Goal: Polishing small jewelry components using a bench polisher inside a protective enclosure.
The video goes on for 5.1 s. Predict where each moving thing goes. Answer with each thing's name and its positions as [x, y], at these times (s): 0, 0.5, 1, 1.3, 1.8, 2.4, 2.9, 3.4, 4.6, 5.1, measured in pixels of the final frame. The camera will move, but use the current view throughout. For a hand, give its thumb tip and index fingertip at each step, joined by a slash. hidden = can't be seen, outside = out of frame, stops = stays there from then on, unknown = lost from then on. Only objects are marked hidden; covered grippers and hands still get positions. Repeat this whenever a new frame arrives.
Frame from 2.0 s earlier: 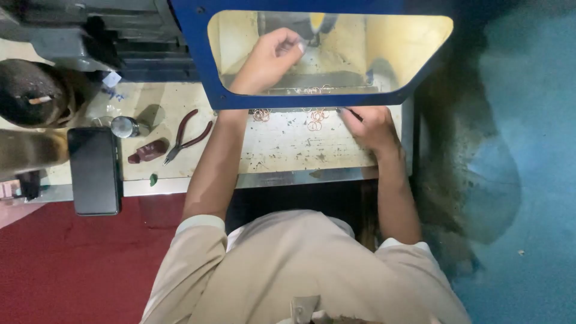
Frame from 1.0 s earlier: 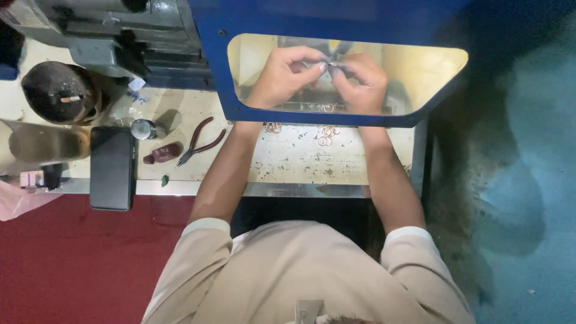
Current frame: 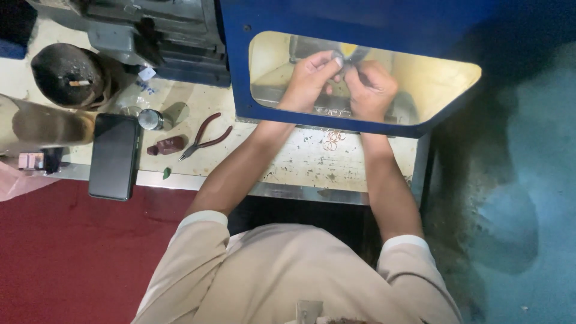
small metal ring: [344, 62] [341, 61] [345, 70] [348, 71] [342, 66] [334, 65] [335, 72] [348, 70] [347, 65] [343, 63]
left hand: [341, 61]/[345, 61] [337, 59]/[343, 60] [340, 73]/[344, 67] [341, 72]/[344, 70] [339, 63]/[342, 58] [299, 41]/[300, 65] [311, 41]/[309, 46] [317, 49]/[301, 55] [343, 63]/[346, 58] [339, 60]/[341, 55]
right hand: [348, 63]/[345, 71] [343, 62]/[343, 75] [345, 74]/[348, 65] [346, 73]/[345, 71] [343, 65]/[344, 66] [337, 64]/[339, 71] [333, 73]/[351, 60] [351, 65]/[374, 48] [350, 68]/[348, 69] [344, 64]/[345, 65]

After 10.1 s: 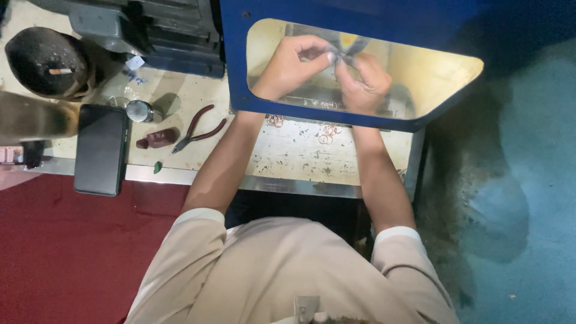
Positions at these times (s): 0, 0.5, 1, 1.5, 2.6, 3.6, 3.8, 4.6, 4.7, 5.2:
right hand: [339, 58]/[340, 55] [340, 57]/[341, 70] [340, 57]/[340, 68] [337, 55]/[338, 67] [341, 60]/[337, 64] [344, 59]/[343, 56] [342, 58]/[342, 63] [339, 57]/[343, 61] [338, 55]/[340, 60] [345, 59]/[345, 63]

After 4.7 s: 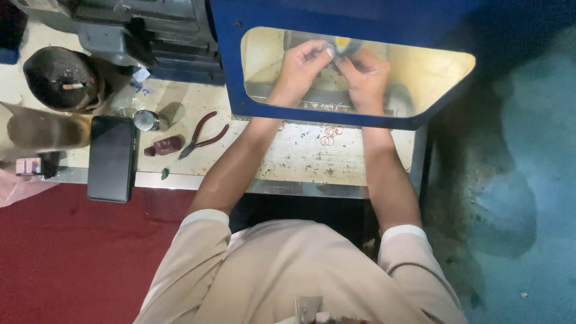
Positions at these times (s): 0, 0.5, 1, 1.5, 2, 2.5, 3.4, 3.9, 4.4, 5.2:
left hand: [333, 53]/[337, 49] [334, 56]/[339, 55] [334, 60]/[338, 62] [332, 52]/[338, 53] [332, 60]/[339, 59] [330, 54]/[339, 54] [290, 30]/[298, 41] [304, 38]/[307, 42] [325, 57]/[332, 53] [332, 54]/[338, 52]
right hand: [335, 56]/[337, 61] [341, 59]/[341, 63] [337, 69]/[340, 65] [335, 55]/[340, 74] [340, 64]/[339, 65] [335, 57]/[336, 60] [311, 112]/[314, 106] [317, 109]/[320, 109] [332, 60]/[333, 57] [341, 57]/[342, 68]

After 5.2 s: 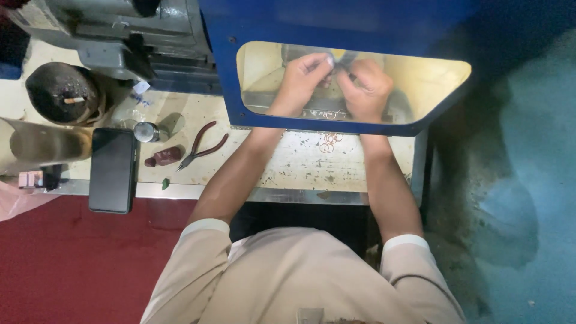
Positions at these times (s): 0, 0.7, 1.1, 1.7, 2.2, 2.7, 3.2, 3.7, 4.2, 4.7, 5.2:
right hand: [341, 65]/[342, 76] [335, 61]/[337, 73] [331, 60]/[332, 64] [338, 73]/[338, 71] [341, 68]/[339, 70] [339, 67]/[337, 76] [335, 72]/[335, 69] [339, 73]/[336, 71] [336, 65]/[334, 66] [340, 67]/[339, 75] [336, 65]/[335, 73]

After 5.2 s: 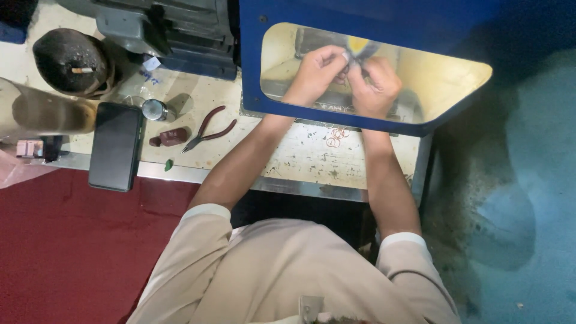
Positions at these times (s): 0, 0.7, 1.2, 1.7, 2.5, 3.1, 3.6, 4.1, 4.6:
small metal ring: [351, 59] [354, 66] [351, 60] [349, 59] [349, 60] [345, 55] [341, 105] [340, 197] [340, 192]
right hand: [354, 60]/[351, 67] [352, 71]/[354, 65] [352, 59]/[349, 59] [352, 60]/[349, 64] [348, 62]/[348, 61] [346, 54]/[345, 59] [336, 109]/[336, 107] [340, 203]/[336, 200] [345, 197]/[336, 196]

